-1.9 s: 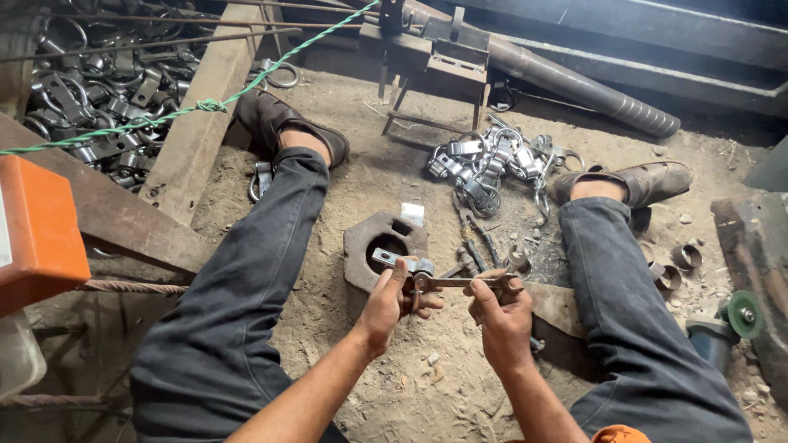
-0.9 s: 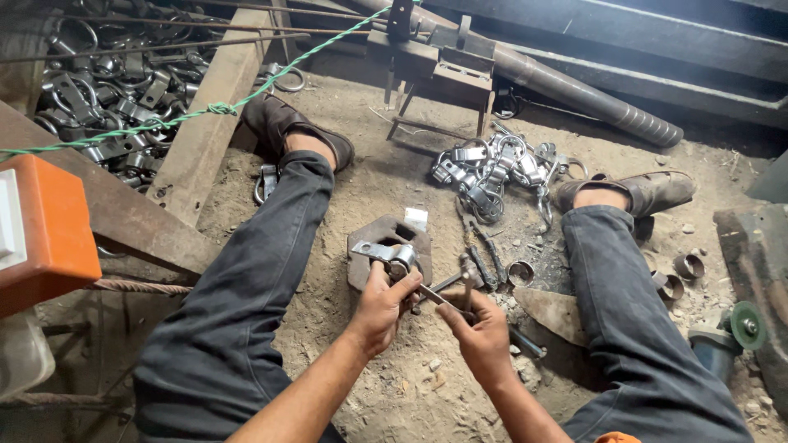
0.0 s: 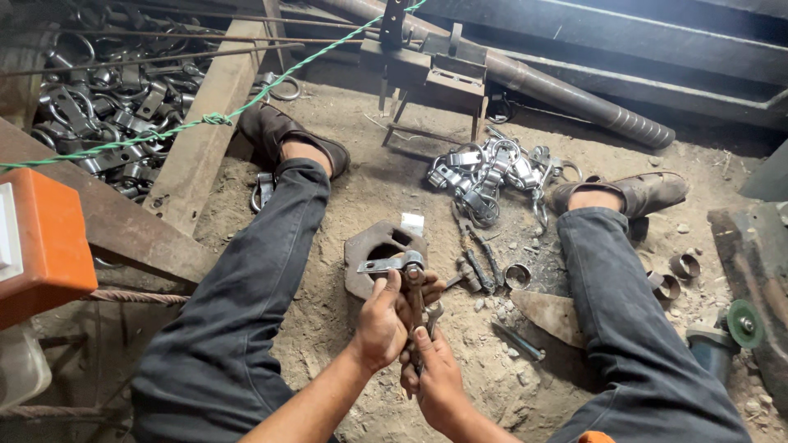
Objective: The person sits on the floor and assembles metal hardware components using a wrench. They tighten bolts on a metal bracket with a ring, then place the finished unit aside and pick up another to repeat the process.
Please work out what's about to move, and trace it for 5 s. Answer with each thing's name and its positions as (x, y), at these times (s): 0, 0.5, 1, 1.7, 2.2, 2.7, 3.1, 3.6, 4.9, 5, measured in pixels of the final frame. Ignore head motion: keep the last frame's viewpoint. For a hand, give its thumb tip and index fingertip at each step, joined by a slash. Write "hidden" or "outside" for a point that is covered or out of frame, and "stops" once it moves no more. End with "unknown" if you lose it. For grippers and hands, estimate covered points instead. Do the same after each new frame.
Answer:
chrome ring shackle with bracket: (404, 265) (404, 261) (433, 281) (443, 290) (452, 294) (443, 296) (440, 300) (444, 291) (437, 304) (435, 305)
silver open-end wrench: (426, 338) (427, 338) (466, 318) (473, 320) (492, 312) (473, 309) (469, 316) (476, 313) (466, 315) (464, 316)
left hand: (393, 272)/(421, 273) (410, 282)/(410, 275) (413, 289)/(443, 272) (423, 287)/(417, 274) (437, 296)/(440, 277) (424, 289)/(441, 281) (417, 287)/(438, 277) (421, 286)/(438, 278) (422, 291)/(438, 275) (427, 293)/(437, 276)
right hand: (424, 331)/(413, 338) (433, 325)/(415, 336) (453, 308)/(438, 313) (464, 310)/(453, 322) (475, 310)/(466, 295) (455, 310)/(446, 305) (448, 317)/(445, 309) (459, 306)/(460, 303) (444, 317)/(437, 320) (442, 319)/(437, 323)

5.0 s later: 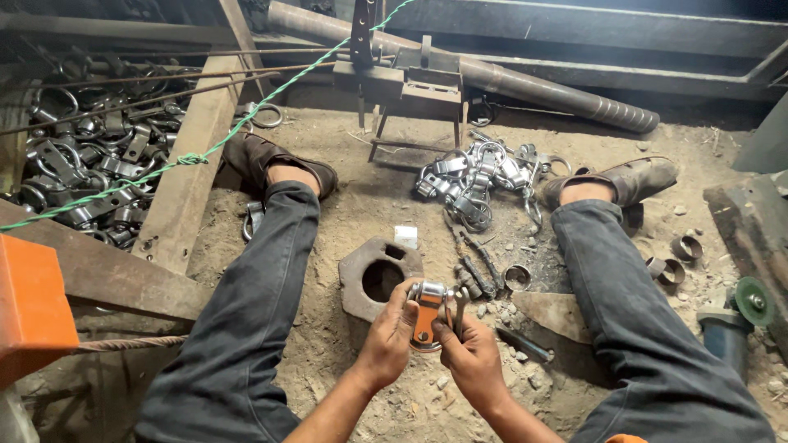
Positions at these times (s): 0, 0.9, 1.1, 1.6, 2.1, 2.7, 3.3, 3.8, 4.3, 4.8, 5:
chrome ring shackle with bracket: (428, 313) (430, 309) (430, 310) (428, 303) (416, 326) (423, 344) (420, 339) (394, 281) (396, 289) (390, 285) (393, 282)
dark rusty wrench: hidden hidden hidden (394, 364) (408, 372) (408, 399) (409, 394) (405, 360) (403, 358) stops
silver open-end wrench: (459, 320) (454, 317) (457, 315) (463, 315) (449, 329) (445, 335) (445, 324) (429, 360) (407, 373) (413, 363) (420, 358)
left hand: (416, 301)/(427, 283) (425, 310)/(429, 291) (424, 308)/(428, 294) (408, 298)/(431, 312) (404, 300)/(422, 330) (416, 308)/(412, 354) (414, 307)/(416, 344) (380, 280)/(392, 300) (379, 293)/(407, 313) (376, 288)/(394, 302) (379, 289)/(397, 300)
right hand: (437, 325)/(433, 330) (447, 311)/(446, 310) (448, 312)/(447, 320) (458, 310)/(456, 297) (443, 323)/(432, 312) (444, 327)/(429, 317) (439, 324)/(427, 306) (431, 338)/(409, 353) (420, 352)/(402, 366) (417, 347)/(409, 373) (423, 343)/(419, 376)

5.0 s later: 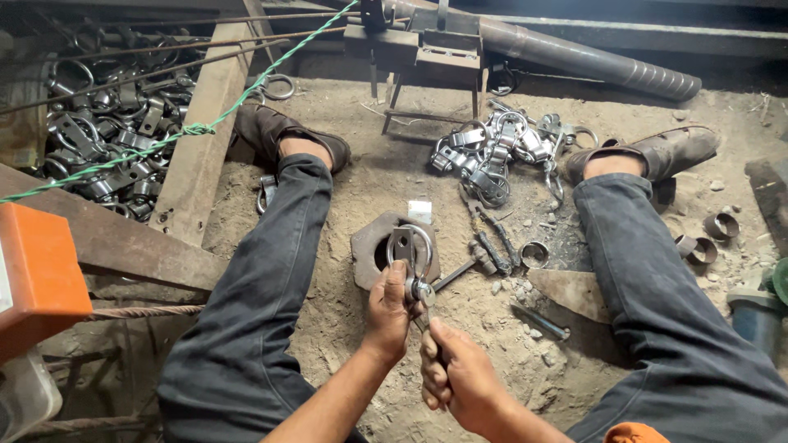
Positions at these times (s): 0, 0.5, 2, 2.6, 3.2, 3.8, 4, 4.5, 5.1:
chrome ring shackle with bracket: (410, 260) (411, 259) (433, 278) (430, 277) (423, 269) (403, 254) (410, 256) (438, 275) (431, 278)
dark rusty wrench: (415, 330) (411, 324) (420, 345) (419, 338) (417, 331) (406, 321) (410, 320) (423, 346) (413, 344)
silver open-end wrench: (436, 335) (457, 314) (464, 318) (460, 321) (438, 342) (448, 329) (456, 314) (470, 311) (460, 321)
left hand: (395, 266)/(414, 277) (398, 265)/(414, 277) (409, 275)/(426, 289) (405, 272)/(418, 289) (404, 272)/(417, 284) (385, 260)/(402, 257) (390, 260)/(407, 263) (415, 273)/(431, 286) (403, 274)/(418, 291)
right hand: (439, 320)/(434, 352) (450, 310)/(471, 329) (445, 315)/(470, 331) (443, 316)/(466, 337) (443, 316)/(446, 362) (447, 318)/(456, 357) (448, 308)/(469, 330) (458, 313)/(490, 321) (442, 317)/(468, 337)

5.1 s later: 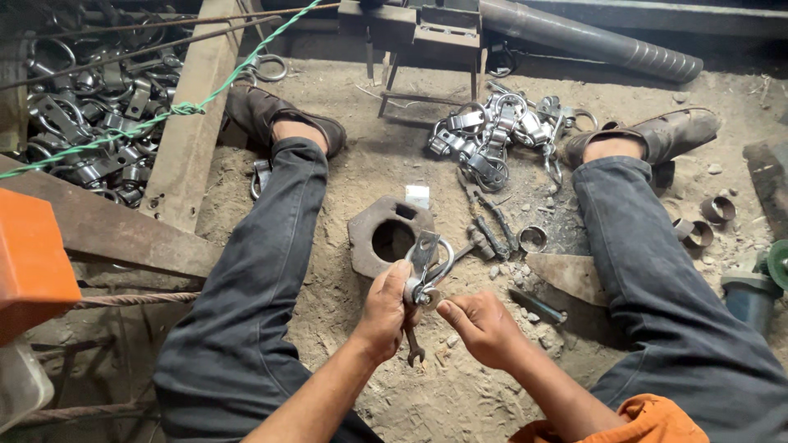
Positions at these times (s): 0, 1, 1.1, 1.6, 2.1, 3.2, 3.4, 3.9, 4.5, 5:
chrome ring shackle with bracket: (428, 266) (409, 247) (409, 245) (435, 263) (428, 260) (399, 243) (423, 254) (434, 268) (423, 260) (435, 258)
dark rusty wrench: (410, 332) (404, 312) (403, 310) (413, 337) (410, 333) (395, 313) (406, 328) (402, 338) (401, 334) (425, 332)
silver open-end wrench: (458, 309) (449, 314) (449, 304) (464, 300) (456, 302) (443, 306) (452, 300) (457, 303) (434, 316) (436, 338)
left hand: (400, 261)/(416, 279) (391, 254)/(404, 256) (388, 248)/(404, 258) (412, 259)/(422, 278) (402, 256)/(418, 272) (376, 243)/(395, 259) (398, 251)/(409, 270) (409, 258)/(420, 277) (393, 255)/(409, 277) (408, 261)/(420, 276)
right hand: (440, 305)/(466, 324) (453, 298)/(455, 339) (451, 298)/(463, 334) (449, 301)/(481, 311) (442, 297)/(469, 317) (440, 298)/(453, 333) (438, 298)/(461, 320) (442, 301)/(471, 319) (433, 304)/(441, 341) (447, 311)/(435, 354)

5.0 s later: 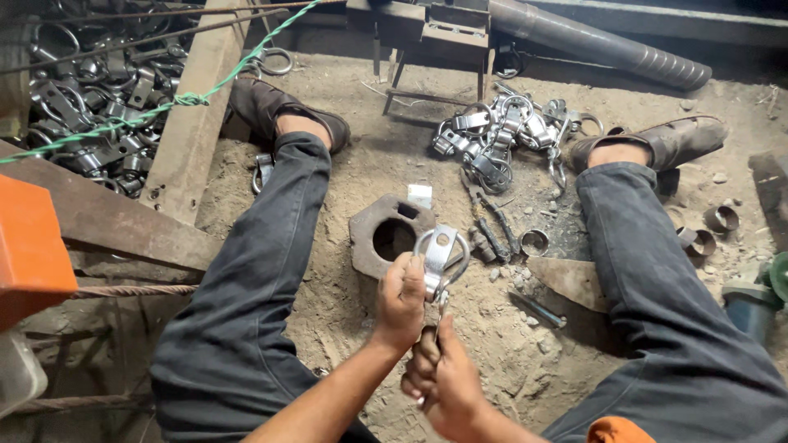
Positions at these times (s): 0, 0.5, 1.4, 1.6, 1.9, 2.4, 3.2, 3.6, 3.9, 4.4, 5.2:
chrome ring shackle with bracket: (440, 261) (424, 249) (438, 261) (436, 260) (425, 261) (433, 261) (423, 251) (449, 283) (450, 292) (447, 287) (439, 286)
dark rusty wrench: (427, 335) (424, 336) (418, 338) (421, 337) (414, 334) (422, 331) (414, 323) (405, 352) (397, 355) (401, 354) (389, 355)
silver open-end wrench: (438, 341) (445, 321) (466, 298) (462, 304) (445, 313) (434, 337) (460, 305) (473, 310) (476, 311) (469, 311) (449, 331)
left hand: (413, 263)/(424, 278) (411, 254)/(419, 258) (415, 260)/(426, 274) (412, 259)/(425, 276) (397, 261)/(420, 279) (405, 261)/(426, 277) (399, 250)/(412, 267) (431, 273)/(438, 294) (434, 282)/(438, 306) (427, 279)/(431, 299) (417, 272)/(422, 298)
right hand: (450, 313)/(437, 356) (449, 297)/(453, 336) (454, 298)/(479, 312) (449, 298)/(470, 323) (443, 301)/(454, 335) (444, 314)/(434, 358) (448, 300)/(472, 327) (459, 314)/(493, 317) (461, 319)/(487, 316) (452, 315)/(486, 318) (443, 320)/(460, 357)

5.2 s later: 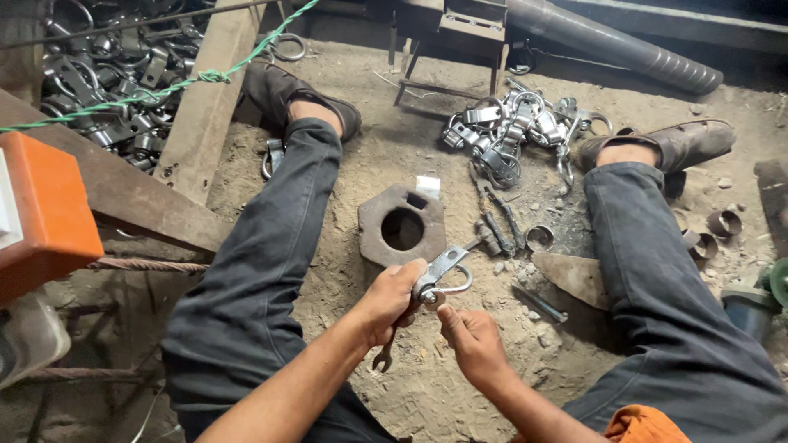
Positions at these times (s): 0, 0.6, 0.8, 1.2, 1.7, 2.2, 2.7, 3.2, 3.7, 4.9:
chrome ring shackle with bracket: (442, 274) (446, 252) (448, 252) (465, 267) (470, 274) (449, 267) (426, 246) (423, 245) (420, 247) (419, 250)
dark rusty wrench: (390, 340) (411, 319) (415, 317) (417, 321) (419, 326) (421, 330) (424, 312) (427, 318) (425, 317) (412, 316)
silver open-end wrench: (449, 320) (472, 309) (483, 284) (507, 263) (512, 266) (475, 269) (472, 287) (457, 296) (451, 297) (436, 313)
left hand: (421, 260)/(425, 286) (424, 248)/(439, 262) (428, 249)/(443, 261) (469, 293)/(464, 280) (483, 304)/(466, 267) (444, 264)/(457, 258) (408, 234)/(431, 243) (426, 246)/(428, 246) stops
right hand: (445, 309)/(460, 346) (450, 314)/(475, 320) (481, 286)/(461, 291) (502, 258)/(477, 269) (486, 266)/(473, 266) (471, 271)/(454, 263) (462, 287)/(471, 288) (445, 291)/(459, 307) (438, 294)/(456, 308) (435, 300)/(437, 332)

